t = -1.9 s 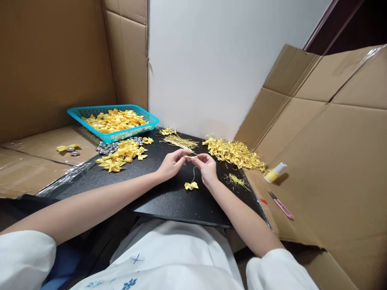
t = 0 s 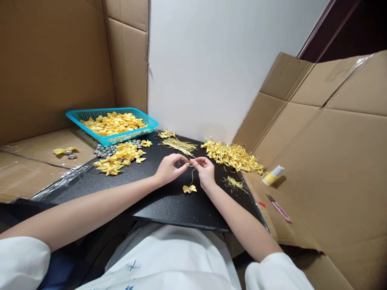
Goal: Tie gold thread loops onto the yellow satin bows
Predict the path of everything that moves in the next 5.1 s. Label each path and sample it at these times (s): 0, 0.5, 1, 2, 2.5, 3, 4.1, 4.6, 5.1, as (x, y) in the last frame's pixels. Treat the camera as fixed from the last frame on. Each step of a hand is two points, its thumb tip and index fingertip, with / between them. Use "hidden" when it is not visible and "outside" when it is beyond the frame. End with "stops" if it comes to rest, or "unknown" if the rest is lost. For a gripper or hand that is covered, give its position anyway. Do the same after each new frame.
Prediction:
yellow satin bow with bell: (189, 189) (189, 189) (189, 189) (189, 189) (190, 187) (194, 180) (197, 175) stops
gold thread loop: (192, 169) (192, 169) (192, 169) (192, 172) (192, 172) (194, 184) (197, 178) stops
left hand: (188, 164)/(187, 164) (187, 162)/(188, 164) (187, 162)/(187, 164) (190, 165)/(189, 168) (189, 191)/(186, 188) (195, 183)/(192, 180) (194, 176)/(193, 178) (195, 181)/(196, 170) (195, 178)/(194, 180)
right hand: (192, 161)/(196, 160) (191, 160)/(195, 161) (191, 161)/(195, 161) (191, 165)/(190, 171) (194, 181)/(196, 189) (197, 181)/(198, 188) (201, 176)/(198, 182) stops

